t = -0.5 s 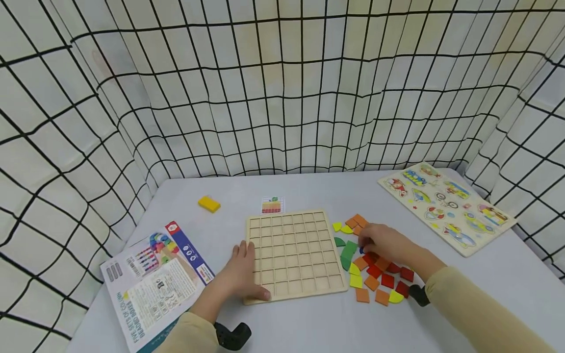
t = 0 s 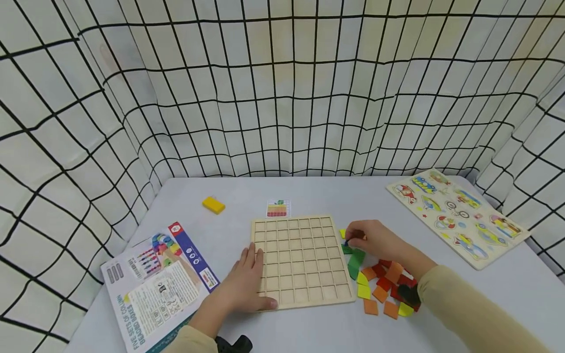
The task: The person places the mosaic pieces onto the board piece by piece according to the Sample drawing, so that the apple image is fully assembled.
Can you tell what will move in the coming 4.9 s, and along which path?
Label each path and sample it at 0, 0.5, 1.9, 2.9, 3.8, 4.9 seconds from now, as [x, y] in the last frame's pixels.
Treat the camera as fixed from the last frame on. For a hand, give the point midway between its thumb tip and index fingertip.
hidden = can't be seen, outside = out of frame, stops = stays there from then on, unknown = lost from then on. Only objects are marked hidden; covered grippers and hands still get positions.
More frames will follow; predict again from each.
blue half-round mosaic piece: [347, 242] [306, 225] [279, 234] stops
green quarter-circle mosaic piece: [347, 249] [347, 249] [347, 249] [347, 249] [347, 249] [345, 233]
left hand: [259, 274] [246, 276] stops
right hand: [335, 241] [296, 224] [269, 233] [312, 206] [339, 232] [329, 235]

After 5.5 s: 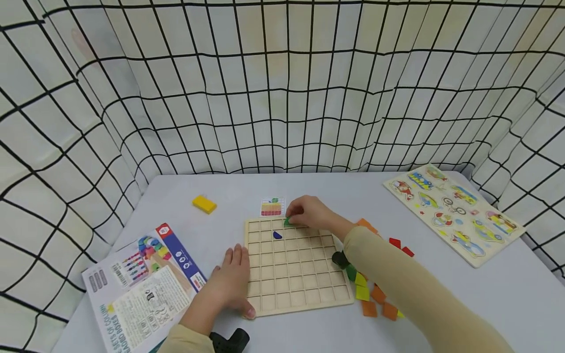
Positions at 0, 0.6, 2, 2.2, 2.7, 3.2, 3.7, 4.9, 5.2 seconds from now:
green square mosaic piece: hidden hidden [358, 254] [362, 255] [334, 233] [304, 221] [300, 223] stops
right hand: [279, 220] [277, 222] [345, 254] [347, 253] [324, 231] [295, 218] [290, 220] [338, 260] [338, 262]

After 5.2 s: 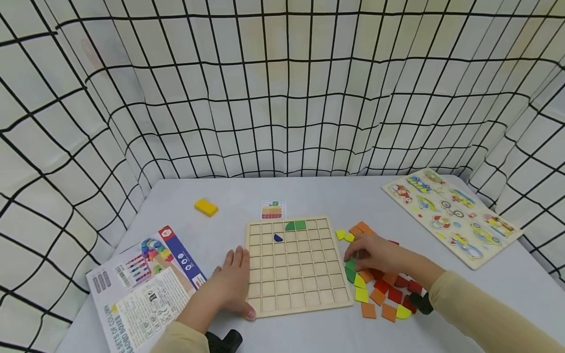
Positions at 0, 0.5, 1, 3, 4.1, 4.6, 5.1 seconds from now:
green quarter-circle mosaic piece: [350, 276] [350, 276] [352, 271] [301, 234] stops
green square mosaic piece: [350, 265] [353, 264] hidden [354, 263] [354, 263] [353, 261] [336, 241]
right hand: [337, 264] [336, 268] [338, 273] [293, 231] [311, 231] [341, 263] [327, 241]

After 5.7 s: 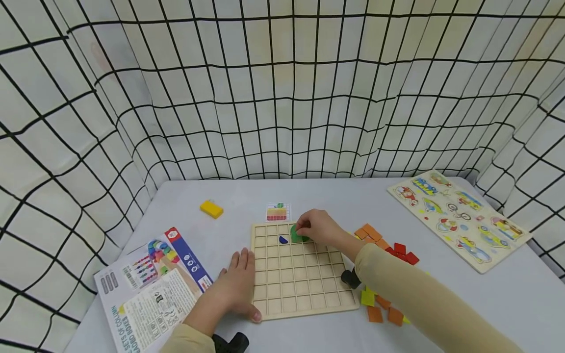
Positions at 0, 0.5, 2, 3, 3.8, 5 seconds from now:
yellow quarter-circle mosaic piece: [346, 236] [346, 236] [346, 236] [348, 237] [285, 234] [260, 254]
right hand: [286, 233] [285, 235] [358, 244] [332, 239] [273, 232] [249, 251]

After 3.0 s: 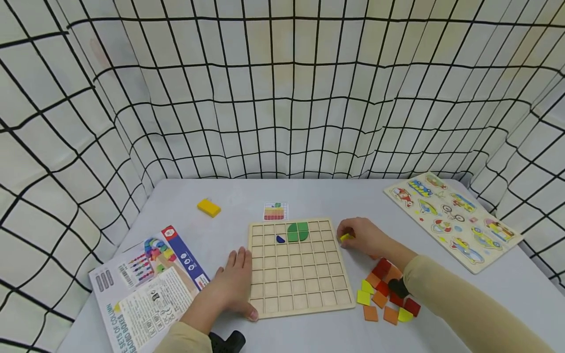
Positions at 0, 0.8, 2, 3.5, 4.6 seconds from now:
yellow quarter-circle mosaic piece: [344, 237] [283, 233] [257, 253] stops
right hand: [328, 239] [271, 231] [246, 250] [349, 236] [348, 301]

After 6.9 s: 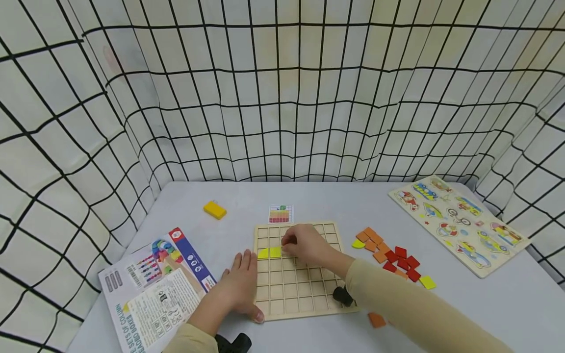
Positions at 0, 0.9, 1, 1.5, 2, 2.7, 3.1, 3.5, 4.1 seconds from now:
yellow square mosaic piece: [358, 244] [352, 243] [352, 243] [348, 242] [308, 237] [288, 249] stops
right hand: [273, 247] [341, 243] [342, 244] [332, 237] [293, 241] [277, 247] [277, 250] [277, 251] [290, 246]

